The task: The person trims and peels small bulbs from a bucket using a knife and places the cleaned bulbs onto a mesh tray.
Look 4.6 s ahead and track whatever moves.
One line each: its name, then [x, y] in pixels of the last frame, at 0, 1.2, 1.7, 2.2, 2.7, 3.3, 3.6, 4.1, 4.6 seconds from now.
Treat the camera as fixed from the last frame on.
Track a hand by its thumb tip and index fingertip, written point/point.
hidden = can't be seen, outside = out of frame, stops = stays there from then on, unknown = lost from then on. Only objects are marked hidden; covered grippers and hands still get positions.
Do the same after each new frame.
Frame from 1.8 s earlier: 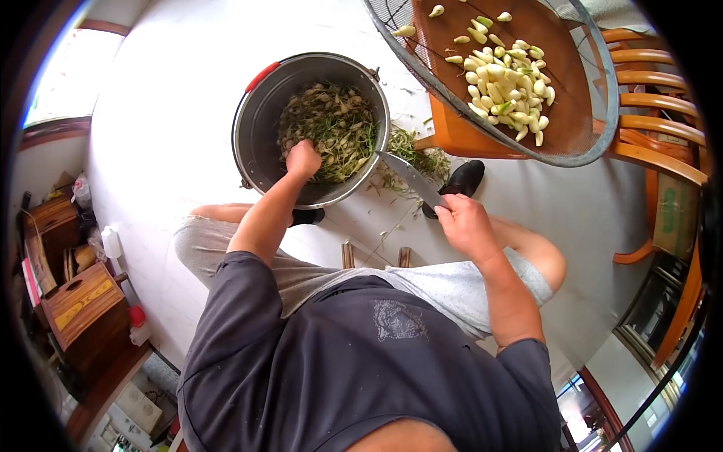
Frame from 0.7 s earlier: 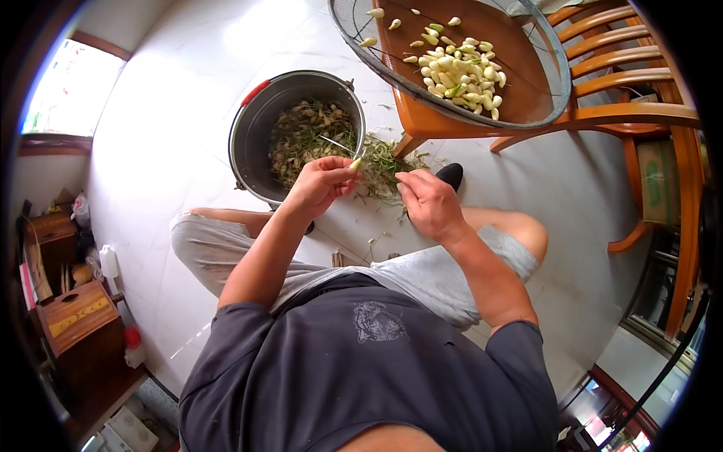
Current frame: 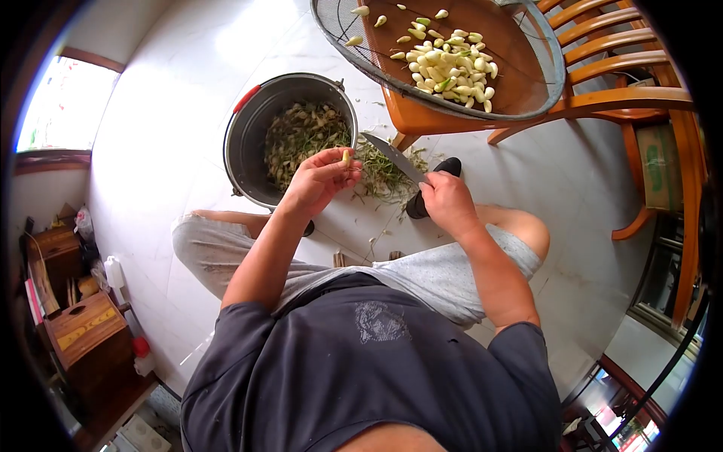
wide steel kitchen knife: [404, 165] [409, 173] [400, 171] [391, 171] [383, 173] [381, 164] [380, 165] [378, 163] [367, 164]
small pale bulb: [347, 157] [365, 151] hidden hidden hidden hidden hidden hidden hidden
small pale bulb: hidden hidden hidden hidden hidden [320, 149] [326, 151] [330, 158] [339, 162]
left hand: [347, 160]/[350, 157] [360, 151]/[361, 148] [411, 42]/[406, 39] [282, 171]/[280, 173] [289, 175]/[283, 176] [317, 154]/[320, 150] [321, 154]/[322, 148] [327, 162]/[332, 158] [340, 159]/[347, 160]
right hand: [422, 187]/[426, 186] [423, 190]/[422, 186] [418, 187]/[425, 191] [409, 188]/[415, 189] [404, 189]/[407, 189] [400, 181]/[399, 175] [398, 180]/[396, 174] [395, 178]/[393, 170] [392, 182]/[385, 168]

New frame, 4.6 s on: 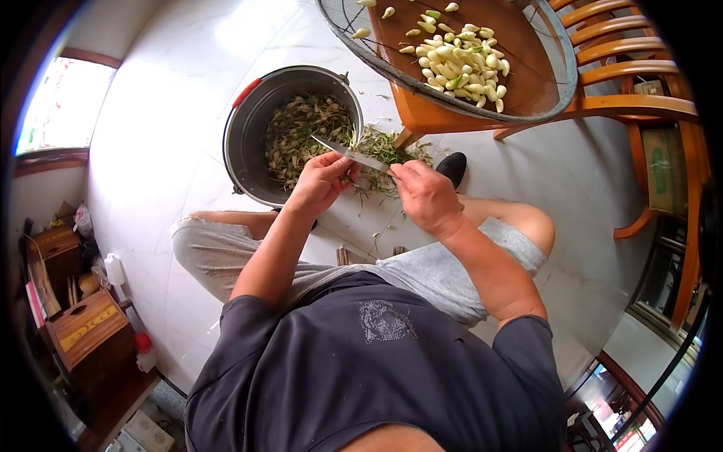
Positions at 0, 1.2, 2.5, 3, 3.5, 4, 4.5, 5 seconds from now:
wide steel kitchen knife: [375, 164] [403, 154] [400, 159] [394, 165] [392, 166] [419, 164] [410, 167] [403, 166]
small pale bulb: [346, 160] [351, 145] [356, 150] [360, 153] [358, 158] [349, 140] hidden hidden
long thin green stalk: hidden [342, 116] [328, 118] [352, 124] [351, 121] [329, 109] outside [300, 75]
left hand: [346, 157]/[354, 158] [349, 149]/[354, 139] [361, 153]/[358, 147] [367, 153]/[362, 151] [366, 153]/[363, 153] [353, 141]/[351, 135] [431, 57]/[426, 44] [296, 110]/[308, 94]
right hand: [401, 182]/[395, 168] [419, 174]/[425, 176] [419, 179]/[416, 173] [415, 186]/[414, 176] [417, 187]/[414, 174] [433, 184]/[436, 188] [423, 185]/[429, 188] [419, 184]/[425, 187]

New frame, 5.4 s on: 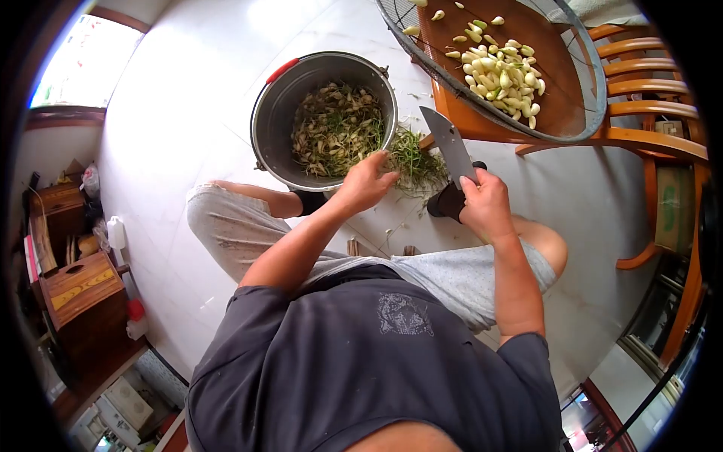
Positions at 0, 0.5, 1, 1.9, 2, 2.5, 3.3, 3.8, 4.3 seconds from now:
wide steel kitchen knife: [456, 158] [443, 162] [435, 160] [432, 148] [433, 145] [419, 147] [415, 169] [433, 160] [438, 156]
small pale green bulb: hidden hidden hidden [363, 121] [381, 129] [419, 161] [411, 158] [406, 156] [394, 144]
left hand: [392, 170]/[386, 156] [314, 146]/[306, 147] [316, 147]/[309, 145] [341, 116]/[343, 116] [362, 128]/[364, 124] [415, 169]/[415, 156] [397, 155]/[397, 152] [402, 160]/[395, 151] [396, 149]/[393, 131]
right hand: [463, 180]/[467, 185] [456, 182]/[460, 184] [451, 182]/[454, 182] [446, 174]/[444, 165] [446, 172]/[443, 164] [437, 177]/[436, 172] [446, 185]/[441, 170] [455, 183]/[453, 174] [453, 176]/[456, 175]

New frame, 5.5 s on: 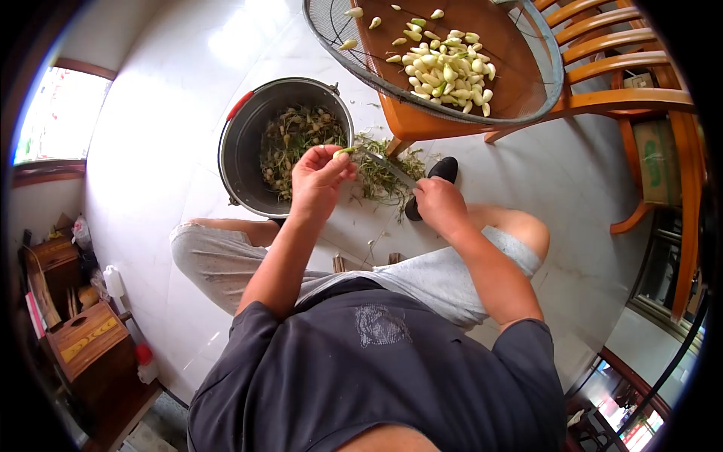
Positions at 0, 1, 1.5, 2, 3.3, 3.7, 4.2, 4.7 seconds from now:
wide steel kitchen knife: [401, 175] [380, 147] [365, 159] [400, 153] [370, 192] [401, 191] [367, 177] [378, 179]
small pale green bulb: [341, 154] [357, 172] [367, 184] [354, 192] hidden hidden hidden hidden
small pale bulb with thin stem: hidden hidden hidden hidden hidden [284, 146] [335, 176] hidden
left hand: [343, 154]/[339, 150] [355, 178]/[356, 163] [369, 185]/[369, 175] [352, 191]/[355, 178] [291, 138]/[280, 141] [287, 149]/[282, 147] [346, 171]/[347, 166] [361, 173]/[356, 166]
right hand: [416, 189]/[419, 189] [394, 181]/[387, 153] [383, 193]/[380, 186] [404, 182]/[403, 180] [392, 215]/[382, 195] [418, 205]/[422, 199] [403, 192]/[392, 177] [409, 196]/[400, 180]

